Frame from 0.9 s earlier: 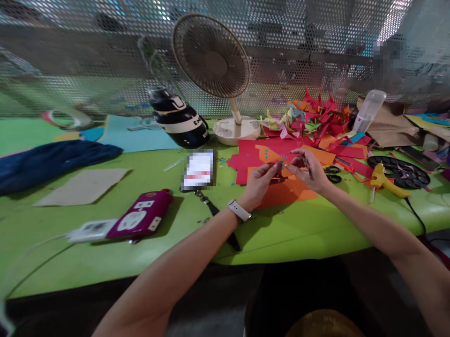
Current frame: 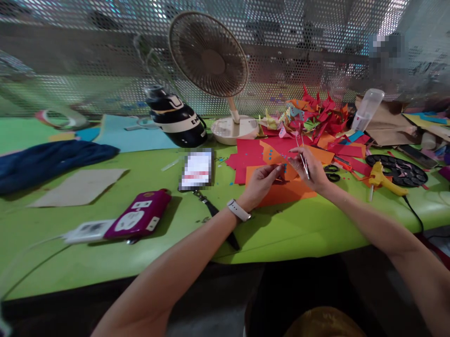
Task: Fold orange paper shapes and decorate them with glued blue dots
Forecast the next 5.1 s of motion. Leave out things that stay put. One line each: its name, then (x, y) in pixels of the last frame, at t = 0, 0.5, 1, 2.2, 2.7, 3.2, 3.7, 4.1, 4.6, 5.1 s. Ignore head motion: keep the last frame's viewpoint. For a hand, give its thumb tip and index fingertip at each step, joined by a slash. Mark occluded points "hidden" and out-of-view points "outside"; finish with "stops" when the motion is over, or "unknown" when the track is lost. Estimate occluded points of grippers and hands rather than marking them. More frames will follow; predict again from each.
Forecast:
folded orange paper shape with blue dots: (276, 157) (279, 157) (277, 157) (276, 155) (275, 156) (278, 154) (282, 155) (276, 156) (265, 153) (264, 152)
metal tweezers: (304, 163) (295, 164) (301, 159) (302, 166) (303, 167) (298, 170) (296, 173) (302, 170) stops
left hand: (286, 167)/(284, 173) (287, 171)/(287, 176) (286, 167)/(285, 175) (285, 166)/(282, 172) (284, 165)/(282, 173) (282, 169)/(284, 172) (284, 173)/(285, 178) (283, 167)/(281, 172) (273, 155)/(271, 164) (273, 157)/(271, 158)
right hand: (289, 160)/(288, 156) (289, 169)/(281, 170) (293, 161)/(284, 159) (287, 169)/(289, 169) (287, 167)/(289, 170) (288, 171)/(288, 171) (289, 176)/(291, 176) (292, 168)/(290, 171) (298, 162)/(284, 163) (289, 166)/(282, 160)

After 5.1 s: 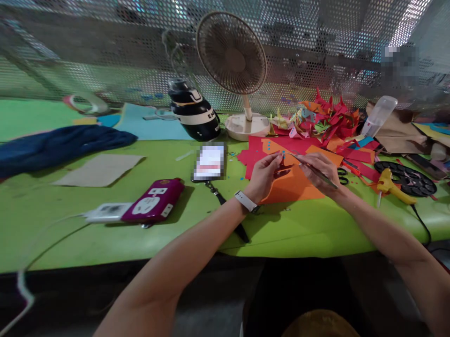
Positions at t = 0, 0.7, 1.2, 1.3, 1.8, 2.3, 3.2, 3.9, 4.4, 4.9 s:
metal tweezers: (311, 168) (311, 174) (308, 175) (310, 174) (309, 172) (315, 166) (310, 170) (318, 162) stops
left hand: (285, 156)/(283, 157) (286, 156)/(284, 158) (287, 157)/(285, 161) (286, 157)/(283, 159) (287, 158)/(286, 159) (290, 160)/(290, 161) (297, 167)/(295, 168) (287, 157)/(286, 157) stops
right hand: (301, 166)/(294, 159) (301, 171)/(291, 165) (301, 172)/(290, 165) (301, 170)/(290, 164) (301, 169)/(291, 162) (304, 159)/(298, 155) (300, 165)/(295, 160) (307, 154)/(305, 152) (309, 153)/(312, 152) (308, 154)/(312, 153)

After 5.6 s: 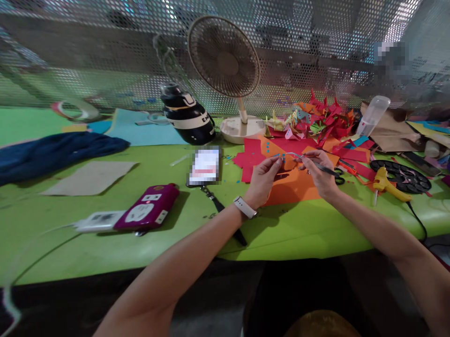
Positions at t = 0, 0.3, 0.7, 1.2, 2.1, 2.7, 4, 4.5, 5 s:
folded orange paper shape with blue dots: (277, 153) (277, 153) (277, 153) (276, 153) (277, 153) (277, 153) (280, 154) (295, 137) (314, 152)
metal tweezers: (315, 164) (315, 164) (314, 164) (314, 163) (314, 164) (313, 164) (311, 170) (330, 148) (332, 153)
right hand: (302, 156)/(307, 157) (301, 156)/(307, 156) (301, 156)/(307, 156) (301, 156)/(308, 155) (301, 156)/(308, 156) (301, 157)/(306, 156) (295, 162)/(291, 165) (313, 141)/(310, 145) (321, 148)/(318, 151)

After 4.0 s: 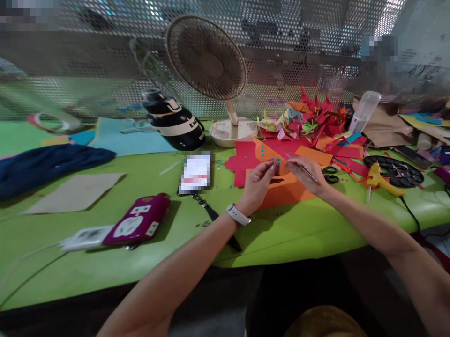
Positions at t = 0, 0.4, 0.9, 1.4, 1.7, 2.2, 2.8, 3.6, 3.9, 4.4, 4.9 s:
folded orange paper shape with blue dots: (271, 156) (286, 138) (307, 151) (304, 140) (308, 140) stops
metal tweezers: (304, 170) (322, 147) (325, 152) hidden hidden hidden hidden hidden hidden hidden hidden
large orange paper sheet: (283, 190) (283, 190) (283, 190) (283, 190) (283, 190) (283, 190) (283, 190) (276, 189) (279, 193) (277, 195) (305, 192)
left hand: (279, 166)/(278, 164) (280, 169)/(280, 163) (278, 170)/(277, 167) (279, 171)/(277, 169) (280, 171)/(278, 168) (282, 172)/(281, 167) (279, 170)/(278, 165) (270, 163)/(269, 160) (264, 161)/(264, 158) (272, 161)/(273, 158) (304, 207)/(309, 200)
right hand: (287, 163)/(284, 167) (304, 142)/(302, 145) (314, 147)/(312, 150) (314, 139)/(308, 139) (323, 157)/(315, 156) (338, 163)/(332, 163) (344, 156)/(335, 155) (305, 198)/(297, 191) (308, 204)/(301, 200) (305, 202)/(301, 197) unknown

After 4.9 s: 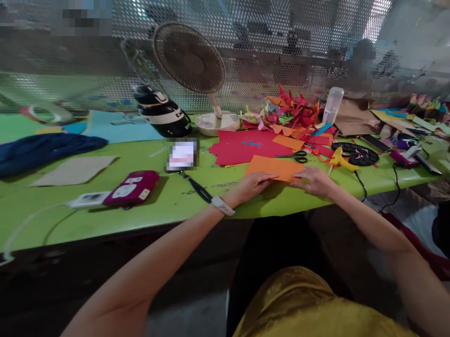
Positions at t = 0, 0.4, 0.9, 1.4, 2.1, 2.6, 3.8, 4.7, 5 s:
left hand: (272, 182)/(279, 179) (277, 185)/(281, 181) (273, 181)/(273, 186) (280, 193)/(277, 188) (278, 175)/(264, 184) (273, 177)/(265, 183) (268, 178)/(263, 184) stops

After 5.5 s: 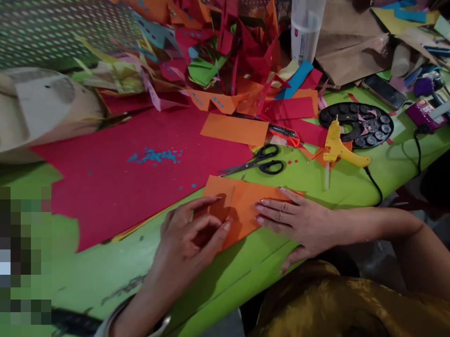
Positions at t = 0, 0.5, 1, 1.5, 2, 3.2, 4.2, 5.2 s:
large orange paper sheet: (243, 208) (245, 207) (246, 207) (246, 207) (246, 206) (253, 200) (258, 196) (254, 195)
left hand: (226, 221)/(222, 231) (227, 221)/(223, 233) (227, 220)/(222, 234) (226, 220)/(222, 233) (229, 217)/(224, 227) (235, 215)/(253, 191) (249, 218)/(262, 193) (245, 220)/(274, 202)
right hand: (280, 274)/(256, 222) (281, 273)/(257, 223) (280, 272)/(258, 222) (282, 275)/(260, 222) (289, 268)/(267, 217) (290, 256)/(271, 209) (289, 249)/(271, 205) (301, 239)/(286, 198)

